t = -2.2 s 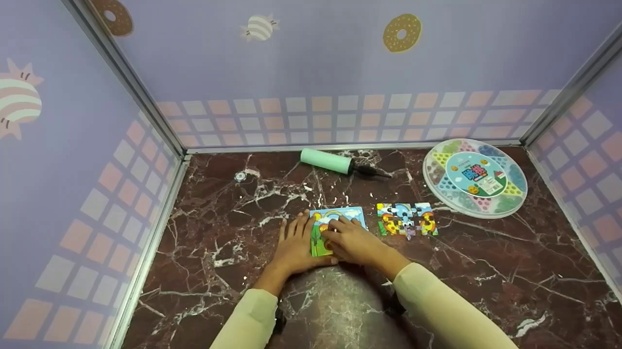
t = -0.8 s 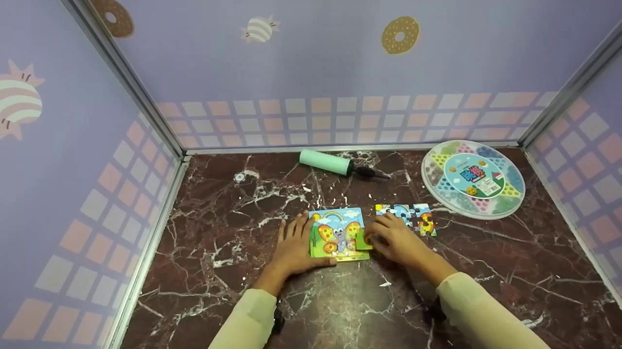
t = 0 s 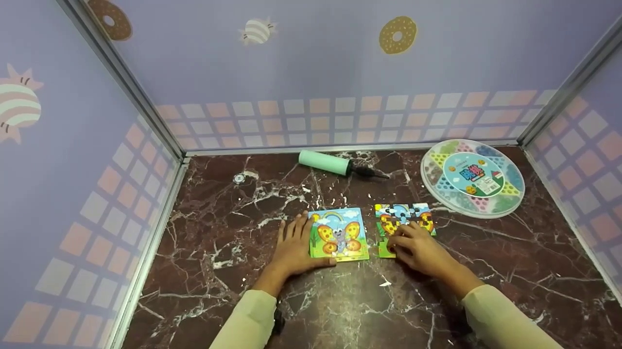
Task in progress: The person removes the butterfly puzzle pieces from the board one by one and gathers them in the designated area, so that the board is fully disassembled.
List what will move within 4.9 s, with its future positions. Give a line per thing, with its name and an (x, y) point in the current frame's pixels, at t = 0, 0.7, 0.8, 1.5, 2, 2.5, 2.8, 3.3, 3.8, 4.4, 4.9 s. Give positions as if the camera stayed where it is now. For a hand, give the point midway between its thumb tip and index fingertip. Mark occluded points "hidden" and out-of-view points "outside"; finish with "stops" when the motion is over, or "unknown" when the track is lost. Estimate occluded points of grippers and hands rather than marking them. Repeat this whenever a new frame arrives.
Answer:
right hand: (388, 245) (389, 244) (389, 244) (388, 244) (388, 245) (389, 245) (386, 249) (386, 250) (380, 247) (341, 247) (332, 245)

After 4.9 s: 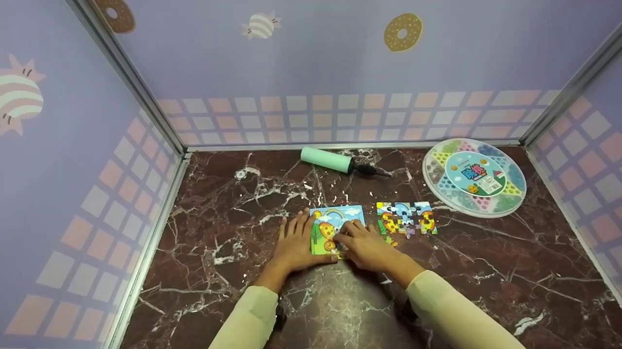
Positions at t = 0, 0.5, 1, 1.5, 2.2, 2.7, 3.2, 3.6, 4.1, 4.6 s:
butterfly lower-body puzzle piece: (337, 247) (337, 247) (336, 247) (336, 247) (335, 246) (335, 246) (334, 246) (336, 245) (338, 244) (349, 243)
right hand: (333, 242) (331, 246) (333, 244) (333, 243) (336, 245) (334, 243) (331, 244) (336, 247) (344, 247) (355, 247)

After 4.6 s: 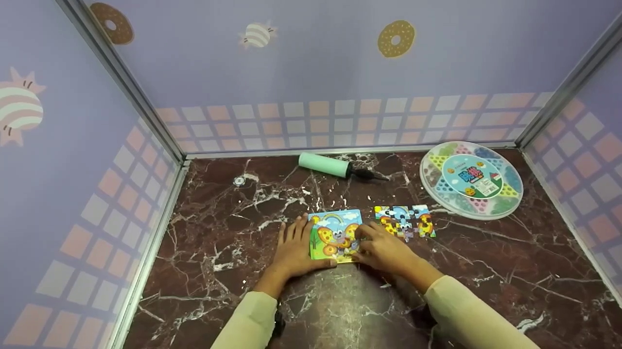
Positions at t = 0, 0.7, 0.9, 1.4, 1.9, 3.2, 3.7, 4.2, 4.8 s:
butterfly lower-body puzzle piece: (348, 247) (376, 246) (381, 247) (398, 249) (404, 249) (405, 250) (405, 250) (407, 250) hidden
right hand: (354, 251) (380, 252) (385, 251) (397, 248) (406, 250) (404, 252) (405, 252) (402, 250) (375, 243)

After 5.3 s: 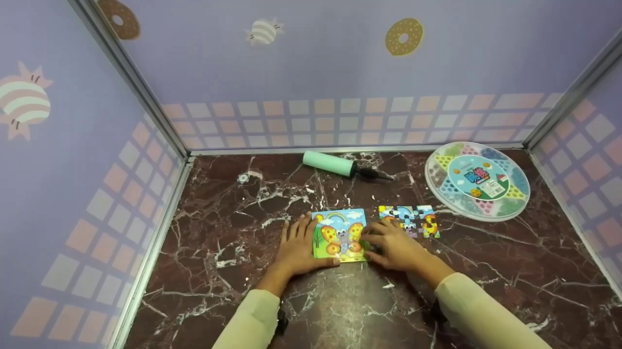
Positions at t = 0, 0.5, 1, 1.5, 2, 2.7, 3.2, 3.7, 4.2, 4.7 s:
right hand: (357, 242) (346, 245) (346, 248) (346, 246) (346, 245) (345, 246) (346, 248) (347, 249) (350, 250) (358, 250)

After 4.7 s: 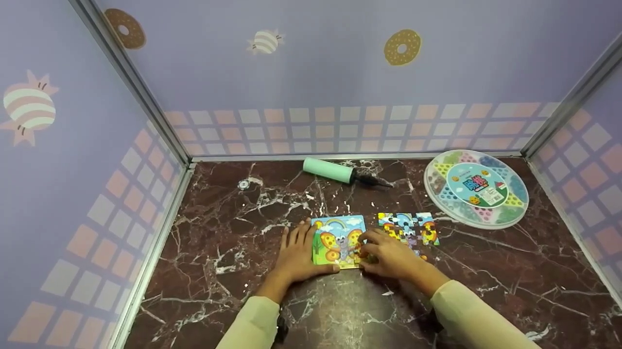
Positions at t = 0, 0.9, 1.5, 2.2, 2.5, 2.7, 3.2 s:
orange-wing corner puzzle piece: (366, 253) (401, 252) (419, 252) (439, 257) (435, 257) stops
right hand: (358, 256) (388, 250) (411, 251) (429, 254) stops

